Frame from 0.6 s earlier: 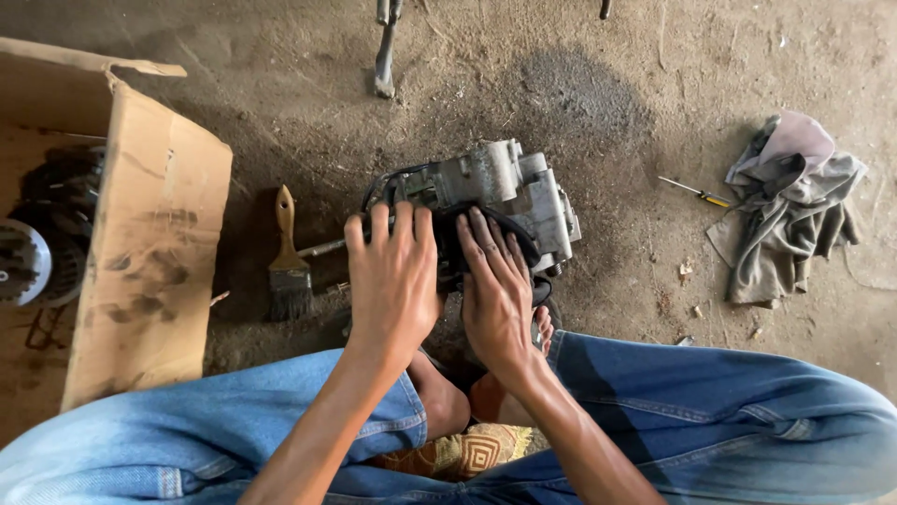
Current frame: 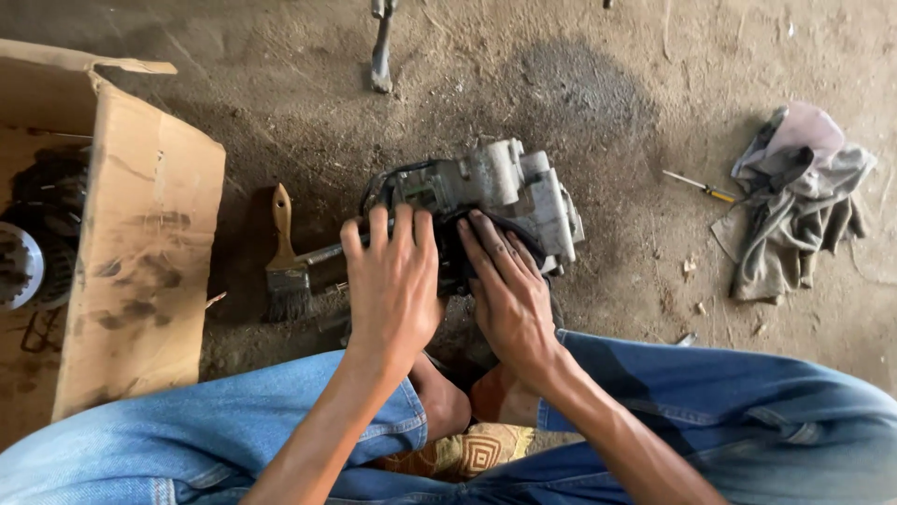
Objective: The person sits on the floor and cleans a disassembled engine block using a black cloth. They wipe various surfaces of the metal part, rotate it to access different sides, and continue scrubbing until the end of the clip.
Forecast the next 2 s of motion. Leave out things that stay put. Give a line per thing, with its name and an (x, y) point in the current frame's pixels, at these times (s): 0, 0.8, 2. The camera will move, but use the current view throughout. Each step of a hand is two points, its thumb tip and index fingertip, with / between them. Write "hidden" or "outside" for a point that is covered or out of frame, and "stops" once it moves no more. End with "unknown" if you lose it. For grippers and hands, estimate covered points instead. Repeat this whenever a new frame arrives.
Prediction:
black cloth: (491, 236) (473, 261) (535, 250)
right hand: (476, 274)/(459, 224) (487, 288)/(465, 240) (486, 265)/(482, 227)

